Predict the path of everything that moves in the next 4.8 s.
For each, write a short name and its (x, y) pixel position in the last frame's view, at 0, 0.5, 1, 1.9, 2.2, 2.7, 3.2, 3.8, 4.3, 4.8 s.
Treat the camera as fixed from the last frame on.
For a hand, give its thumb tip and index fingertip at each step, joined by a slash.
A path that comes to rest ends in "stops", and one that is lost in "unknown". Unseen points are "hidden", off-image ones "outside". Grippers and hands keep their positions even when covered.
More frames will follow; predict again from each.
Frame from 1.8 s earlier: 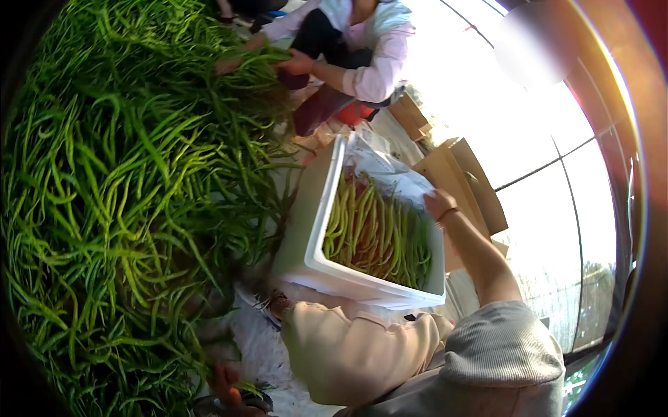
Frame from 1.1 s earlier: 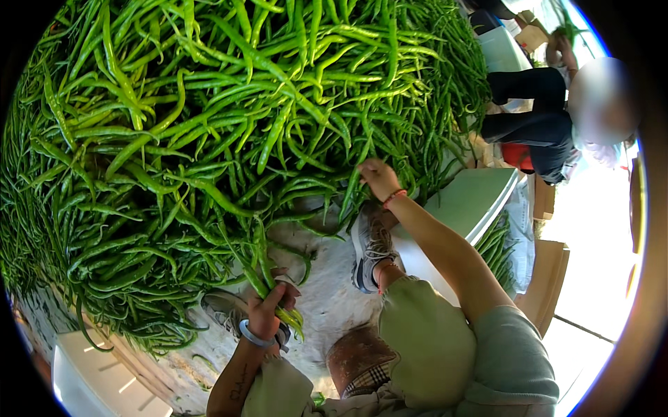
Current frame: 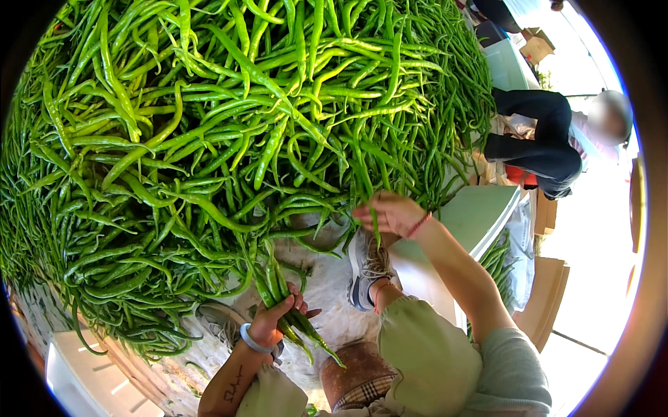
bunch of green chili peppers: (280, 300) (290, 290) (274, 289) (297, 296) (284, 287) (274, 292) (271, 294) (259, 292) stops
left hand: (290, 298)/(295, 289) (303, 297)/(301, 275) (295, 300)/(292, 283) (306, 298)/(312, 283) (306, 307)/(306, 286) (290, 303)/(295, 284) (281, 309)/(294, 290) (275, 300)/(275, 280) (261, 297)/(276, 275) (272, 308)/(283, 274)
right hand: (373, 196)/(366, 201) (324, 341)/(324, 346) (384, 160)/(390, 151) (317, 278)/(309, 275) (371, 122)/(369, 131) (367, 199)/(360, 198) (342, 116)/(347, 102) (407, 199)/(400, 192) (290, 228)/(284, 209) (305, 135)/(283, 125)

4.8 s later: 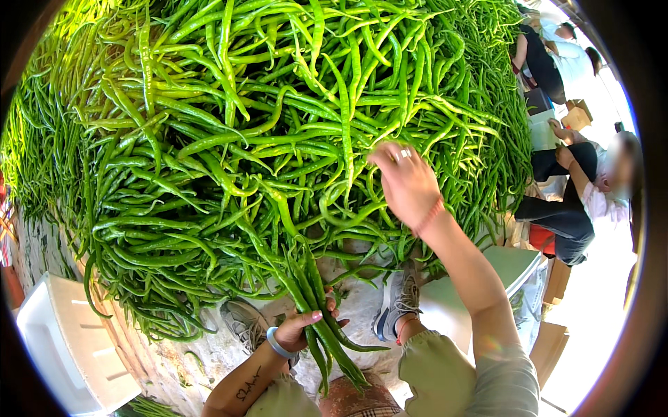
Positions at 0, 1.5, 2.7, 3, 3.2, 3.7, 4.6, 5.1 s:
bunch of green chili peppers: (311, 300) (291, 305) (272, 307) (273, 302) (278, 303) (282, 286) (207, 333) (190, 340)
long green chili pepper: hidden (401, 162) (376, 237) (373, 240) (359, 225) outside (208, 403) (208, 403)
left hand: (320, 317)/(331, 289) (295, 312)/(305, 298) (263, 319)/(290, 266) (261, 316)/(289, 267) (272, 313)/(299, 268) (293, 309)/(315, 271) (204, 341)/(207, 306) (181, 346)/(181, 297)
right hand: (390, 171)/(375, 156) (403, 229)/(392, 225) (466, 215)/(465, 198) (452, 217)/(451, 203) (444, 218)/(437, 209) (185, 405)/(181, 398) (200, 172)/(202, 153) (221, 344)/(198, 350)

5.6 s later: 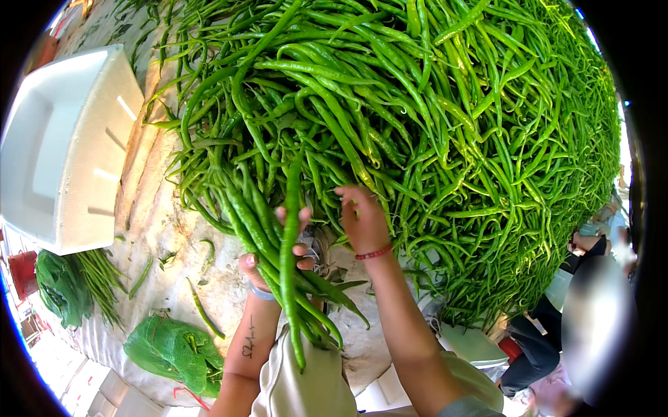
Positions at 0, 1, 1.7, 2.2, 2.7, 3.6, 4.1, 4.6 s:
bunch of green chili peppers: (271, 255) (332, 253) (327, 248) (318, 248) (312, 246) (327, 235) (318, 239) (335, 238)
left hand: (248, 261)/(279, 205) (324, 272)/(357, 230) (320, 272)/(353, 223) (311, 274)/(342, 223) (304, 267)/(334, 219) (322, 251)/(348, 208) (295, 252)/(335, 212) (322, 248)/(356, 213)
right hand: (344, 203)/(343, 190) (433, 217)/(427, 189) (365, 133)/(377, 115) (389, 167)/(386, 164) (359, 173)/(351, 171) (368, 225)/(361, 206) (374, 166)/(381, 159) (457, 249)/(458, 235)

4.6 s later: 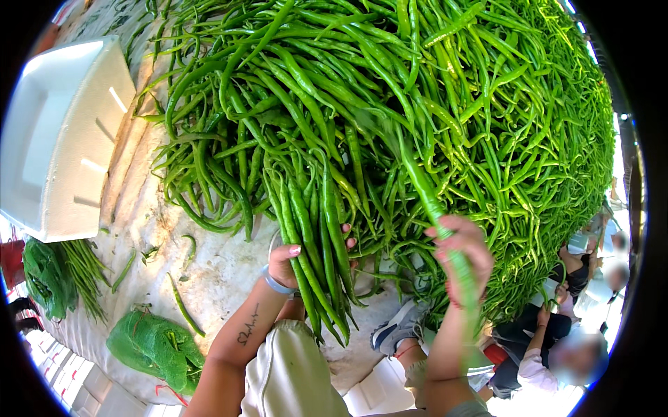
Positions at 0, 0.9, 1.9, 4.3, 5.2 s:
bunch of green chili peppers: (312, 238) (418, 266) outside hidden hidden
left hand: (299, 248)/(335, 214) (420, 304)/(430, 268) outside (306, 376)/(319, 334) (398, 206)/(422, 185)
right hand: (436, 253)/(437, 238) (374, 314)/(465, 275) outside unknown

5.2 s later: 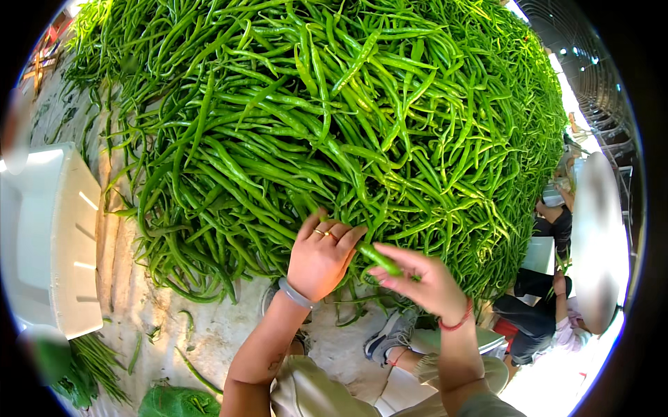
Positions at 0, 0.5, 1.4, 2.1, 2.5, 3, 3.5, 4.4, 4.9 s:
bunch of green chili peppers: hidden (351, 259) (300, 243) (323, 269) (332, 270) (324, 259) (320, 256) stops
left hand: (349, 248)/(363, 226) (326, 248)/(337, 215) (321, 247)/(330, 247) (338, 259)/(351, 250) (339, 263)/(353, 249) (335, 260)/(340, 237) (332, 263)/(338, 242) (329, 271)/(338, 264) (348, 275)/(343, 259)
right hand: (385, 276)/(377, 249) (384, 207)/(377, 184) (346, 167)/(355, 149) (434, 241)/(427, 234) (367, 242)/(355, 238) (336, 188)/(358, 153) (417, 214)/(426, 195) (465, 216)/(465, 202) (383, 143)/(387, 117)

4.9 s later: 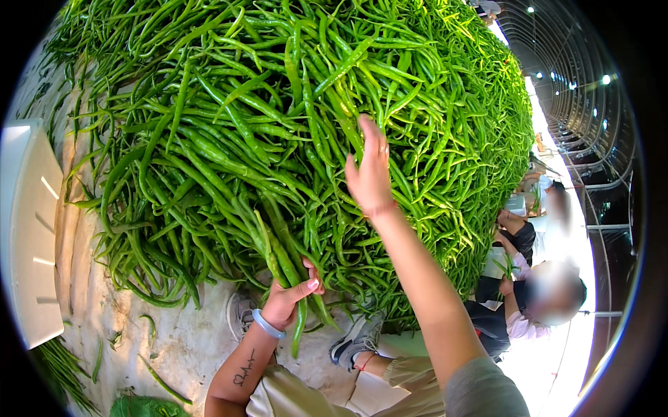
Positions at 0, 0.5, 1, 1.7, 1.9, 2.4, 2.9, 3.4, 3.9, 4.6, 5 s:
bunch of green chili peppers: (286, 265) (280, 263) (275, 264) (265, 260) (264, 261) (252, 262) (275, 256) (273, 257) (264, 253) (266, 261) (288, 257)
left hand: (318, 282)/(312, 265) (312, 269)/(304, 260) (301, 267)/(296, 261) (289, 267)/(284, 256) (287, 263)/(281, 255) (279, 259)/(269, 244) (306, 273)/(296, 249) (312, 285)/(299, 251) (297, 273)/(282, 238) (284, 279)/(284, 257) (303, 285)/(313, 252)
right hand: (357, 146)/(365, 120) (356, 175)/(345, 161) (426, 177)/(433, 160) (407, 175)/(413, 169) (357, 187)/(359, 174) (320, 224)/(337, 200) (338, 103)/(356, 98) (304, 71)/(327, 65) (401, 188)/(401, 162) (395, 89)/(392, 84) (332, 304)/(305, 295)

